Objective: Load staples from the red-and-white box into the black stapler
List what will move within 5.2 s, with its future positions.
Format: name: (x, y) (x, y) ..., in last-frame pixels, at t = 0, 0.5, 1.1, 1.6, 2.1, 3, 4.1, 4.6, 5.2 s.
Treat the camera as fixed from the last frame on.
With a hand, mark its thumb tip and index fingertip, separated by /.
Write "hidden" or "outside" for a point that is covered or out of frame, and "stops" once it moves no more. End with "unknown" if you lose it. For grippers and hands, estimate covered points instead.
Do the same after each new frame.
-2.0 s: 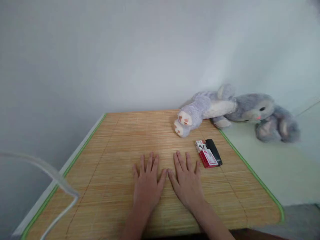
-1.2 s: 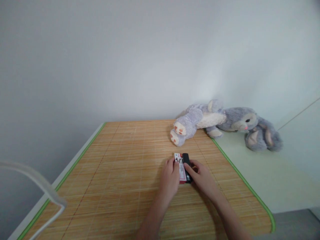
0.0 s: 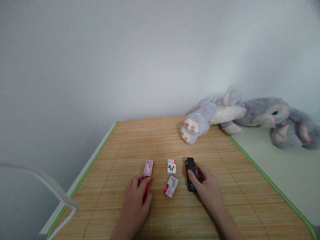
black stapler: (191, 174) (191, 174) (177, 170) (183, 168) stops
red-and-white staple box with grey picture: (171, 186) (171, 186) (178, 197) (177, 195) (176, 191) (173, 192) (167, 189) stops
red-bordered white box: (146, 188) (138, 185) stops
left hand: (147, 190)/(153, 179) (171, 184)/(173, 171) (171, 189)/(169, 174) (172, 204)/(175, 192) (174, 202)/(176, 188) (165, 186)/(164, 174) (165, 198)/(167, 185) (162, 199)/(164, 190) (161, 199)/(163, 187)
right hand: (190, 171)/(191, 165) (192, 171)/(192, 163) (187, 155)/(182, 154) (192, 192)/(193, 199) (181, 187)/(185, 195) (167, 172)/(167, 171) (171, 189)/(169, 193) (170, 194)/(167, 195) (171, 193)/(169, 200)

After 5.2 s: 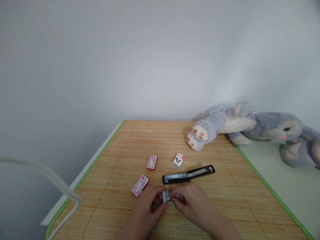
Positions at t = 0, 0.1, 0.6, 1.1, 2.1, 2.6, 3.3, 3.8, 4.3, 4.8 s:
black stapler: (188, 175) (188, 175) (188, 175) (183, 176) (187, 174) (198, 172) (180, 177) (152, 177) (136, 169) (138, 170)
red-and-white staple box with grey picture: (170, 196) (171, 195) (181, 195) (180, 189) (150, 187) (171, 175) hidden hidden hidden (128, 174)
red-bordered white box: (152, 162) (152, 162) (152, 162) (152, 162) (152, 162) (166, 159) (164, 161) (138, 168) (126, 160) (126, 161)
small white box with black picture: (178, 160) (178, 160) (178, 160) (178, 160) (178, 160) (178, 160) (171, 163) (145, 166) (132, 159) (132, 159)
left hand: (164, 204)/(166, 192) (164, 204)/(167, 191) (172, 205)/(172, 200) (170, 181)/(169, 168) (152, 185)/(151, 171) (172, 173)/(173, 156) (171, 176)/(174, 160) (142, 180)/(146, 164) (128, 169)/(132, 158) (122, 169)/(123, 157)
right hand: (175, 199)/(173, 206) (173, 203)/(170, 210) (188, 191)/(191, 197) (193, 172)/(194, 172) (185, 176)/(187, 174) (196, 171)/(197, 169) (178, 192)/(176, 175) (154, 195)/(150, 175) (136, 186)/(138, 167) (145, 186)/(147, 164)

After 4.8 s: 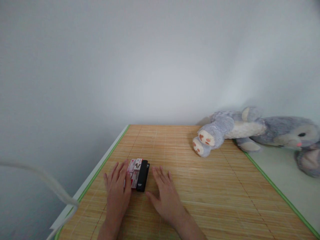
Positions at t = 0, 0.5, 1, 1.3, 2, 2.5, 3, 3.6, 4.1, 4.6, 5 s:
left hand: (128, 174)/(129, 162) (183, 190)/(180, 172) unknown
right hand: (151, 193)/(153, 169) (191, 190)/(191, 172) stops

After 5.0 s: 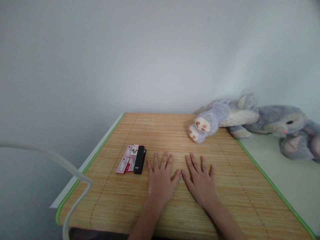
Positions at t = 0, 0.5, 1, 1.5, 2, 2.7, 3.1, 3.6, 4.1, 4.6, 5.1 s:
black stapler: (140, 159) (140, 159) (163, 162) (184, 161) (190, 161) stops
red-and-white staple box with grey picture: (131, 164) (131, 164) (131, 164) (131, 164) (131, 163) (181, 182) (182, 181) (174, 182) (182, 181) (185, 182) (183, 179)
left hand: (179, 171)/(173, 156) (190, 191)/(186, 169) (163, 184)/(167, 173) (173, 179)/(175, 165) (140, 174)/(135, 164) (171, 190)/(175, 178) (169, 190)/(172, 175) (169, 189)/(173, 175) (168, 191)/(171, 176) (168, 177)/(171, 178) (172, 170)/(172, 162)
right hand: (185, 172)/(186, 157) (151, 154)/(156, 148) (166, 166)/(158, 161) (196, 149)/(190, 149) (227, 174)/(232, 166) (187, 176)/(188, 183) (192, 177)/(194, 180) (180, 180)/(179, 185) (193, 182)/(190, 180) (187, 187)/(181, 175) (177, 163)/(174, 164)

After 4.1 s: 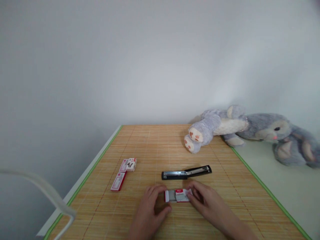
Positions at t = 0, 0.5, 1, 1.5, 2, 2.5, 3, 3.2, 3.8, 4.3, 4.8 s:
black stapler: (186, 173) (186, 173) (187, 174) (187, 174) (187, 174) (182, 174) (189, 179) (176, 176) stops
red-and-white staple box with grey picture: (179, 195) (182, 196) (180, 193) (180, 193) (180, 193) (180, 193) (162, 182) (167, 181) (166, 180) hidden hidden
red-bordered white box: (118, 181) (118, 181) (118, 181) (118, 181) (118, 181) (118, 181) (118, 181) (118, 181) (126, 184) (166, 179) (166, 180)
left hand: (165, 207)/(167, 191) (165, 192)/(167, 192) (169, 183)/(169, 175) (169, 183)/(168, 175) (169, 183)/(169, 175) (162, 182)/(170, 176) (158, 192)/(163, 169) (163, 192)/(167, 167) (130, 185)/(125, 175) (165, 180)/(162, 170) (127, 169)/(127, 156)
right hand: (190, 196)/(187, 194) (184, 202)/(178, 189) (173, 175)/(170, 177) (177, 176)/(178, 178) (197, 176)/(195, 175) (183, 178)/(182, 175) (188, 179)/(188, 178) (176, 179)/(175, 179) (177, 178)/(176, 173) stops

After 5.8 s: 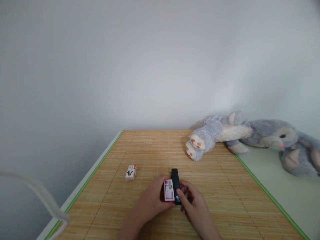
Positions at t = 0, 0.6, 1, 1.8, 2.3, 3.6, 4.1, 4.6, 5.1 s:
black stapler: (176, 186) (176, 186) (176, 186) (176, 187) (209, 183) (230, 179) stops
red-bordered white box: (169, 190) (168, 191) (168, 191) (170, 194) (205, 188) (226, 185) stops
small white box with black picture: (131, 173) (132, 172) (166, 175) (168, 177) (198, 172) (216, 170) stops
left hand: (174, 204)/(174, 181) (132, 167)/(132, 165) (164, 172)/(165, 169) (168, 186)/(164, 175) (200, 183)/(192, 171) (219, 196)/(216, 171) (167, 199)/(167, 184) (175, 196)/(171, 177) (173, 196)/(171, 177)
right hand: (179, 189)/(177, 184) (181, 188)/(179, 181) (180, 189)/(177, 181) (176, 207)/(175, 181) (211, 202)/(206, 178) (232, 196)/(227, 177) (220, 219)/(214, 203) (183, 199)/(184, 178) (182, 198)/(184, 178)

